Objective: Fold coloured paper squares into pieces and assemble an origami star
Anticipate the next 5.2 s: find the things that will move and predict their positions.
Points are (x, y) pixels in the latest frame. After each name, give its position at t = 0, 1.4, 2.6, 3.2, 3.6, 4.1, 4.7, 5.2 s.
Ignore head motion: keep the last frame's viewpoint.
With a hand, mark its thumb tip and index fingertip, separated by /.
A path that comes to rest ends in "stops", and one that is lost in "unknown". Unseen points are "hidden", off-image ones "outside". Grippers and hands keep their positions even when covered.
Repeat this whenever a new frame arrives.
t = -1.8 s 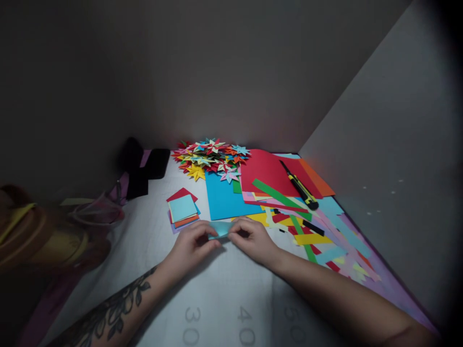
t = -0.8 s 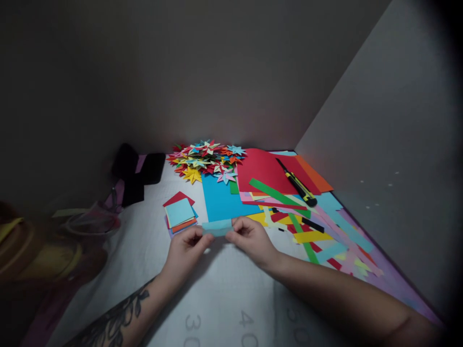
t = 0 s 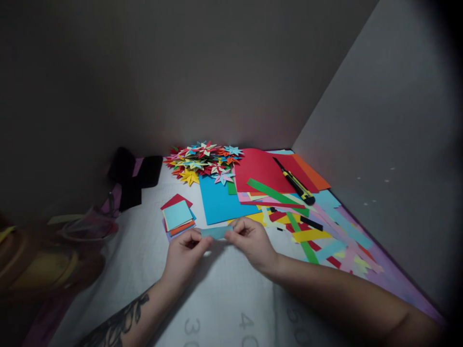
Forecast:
left hand: (211, 237)/(204, 248) (211, 237)/(200, 250) (210, 236)/(194, 246) (209, 236)/(194, 246) (209, 235)/(194, 247) (216, 239)/(203, 233) stops
right hand: (226, 234)/(238, 238) (225, 233)/(237, 229) (226, 234)/(237, 231) (226, 234)/(236, 230) (225, 235)/(234, 230) (225, 235)/(235, 229) (220, 242)/(225, 228) (224, 239)/(228, 223)

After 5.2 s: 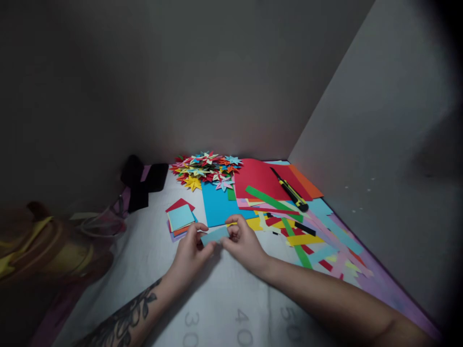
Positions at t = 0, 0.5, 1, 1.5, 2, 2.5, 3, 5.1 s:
light blue folded paper square: (215, 235) (216, 246) (217, 258) (218, 262) (213, 260) (215, 272) (216, 272) (223, 257)
left hand: (212, 243)/(206, 233) (217, 257)/(206, 245) (218, 273)/(204, 250) (220, 280)/(207, 259) (213, 275)/(202, 259) (222, 278)/(210, 258) (220, 279)/(208, 261) unknown
right hand: (223, 239)/(227, 225) (223, 252)/(228, 234) (228, 261)/(231, 245) (225, 265)/(227, 240) (242, 250)/(239, 241) (222, 269)/(228, 276) (228, 271)/(226, 264) (236, 264)/(228, 260)

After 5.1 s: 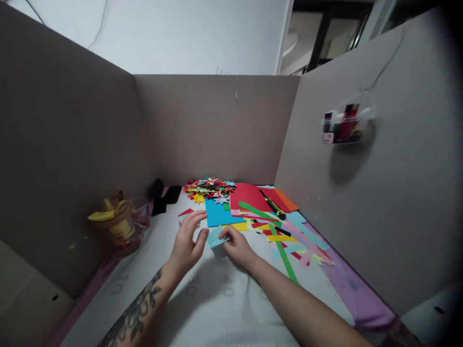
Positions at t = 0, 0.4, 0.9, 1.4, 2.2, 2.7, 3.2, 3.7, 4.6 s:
right hand: (226, 243)/(221, 238) (224, 246)/(218, 247) (224, 246)/(219, 250) (224, 246)/(221, 251) (222, 240)/(220, 244) (222, 240)/(220, 244) (221, 242)/(224, 238) (226, 247)/(218, 250) (220, 253)/(214, 256)

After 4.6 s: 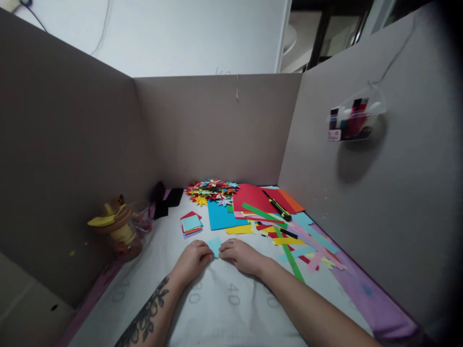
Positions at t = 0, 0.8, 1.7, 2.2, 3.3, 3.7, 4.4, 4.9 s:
left hand: (211, 257)/(215, 257) (212, 252)/(213, 257) (212, 247)/(211, 252) stops

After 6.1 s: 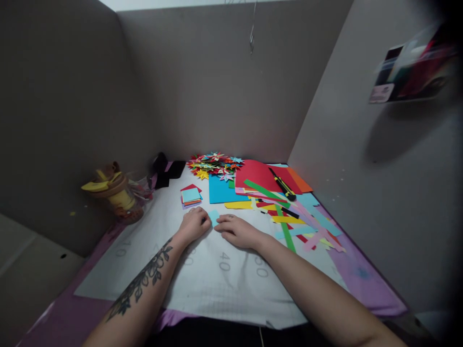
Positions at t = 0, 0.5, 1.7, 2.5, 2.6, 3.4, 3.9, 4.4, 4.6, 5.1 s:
light blue folded paper square: (213, 218) (214, 218) (212, 219) (214, 217) (217, 217) (221, 212) (219, 206) (215, 210) (213, 215) (219, 224)
left hand: (208, 220)/(209, 223) (209, 221)/(209, 223) (203, 221)/(202, 223) (213, 218)/(214, 210) (216, 221)/(220, 218) (218, 218)/(215, 219) (216, 217)/(211, 216) (214, 218)/(211, 214) (205, 218)/(207, 213) (215, 238)/(226, 236)
right hand: (223, 233)/(214, 230) (223, 235)/(214, 229) (222, 237)/(215, 234) (223, 225)/(219, 226) (223, 224)/(219, 226) (225, 213)/(230, 201) (228, 210)/(234, 200) (222, 218)/(218, 220) (219, 220)/(219, 224) (227, 229)/(223, 233)

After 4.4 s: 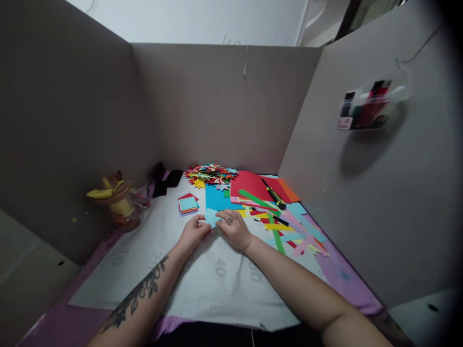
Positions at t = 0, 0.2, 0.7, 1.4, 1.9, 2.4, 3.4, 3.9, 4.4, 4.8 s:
light blue folded paper square: (212, 218) (210, 222) (216, 231) (218, 234) (217, 235) (216, 234) (217, 234) (218, 233) (216, 235) (218, 236)
left hand: (212, 225)/(208, 221) (203, 226)/(204, 220) (212, 244)/(223, 242) (213, 252)/(222, 250) (216, 255)/(223, 251) (215, 253)/(225, 247) (216, 253)/(226, 250) (217, 254)/(226, 248) (217, 258)/(224, 255) (208, 248)/(217, 245)
right hand: (219, 225)/(215, 227) (216, 227)/(215, 231) (224, 236)/(220, 240) (223, 232)/(225, 235) (222, 229)/(222, 232) (221, 229)/(221, 232) (221, 229)/(221, 230) (229, 223)/(223, 223) (229, 238)/(221, 241) (230, 237)/(221, 241)

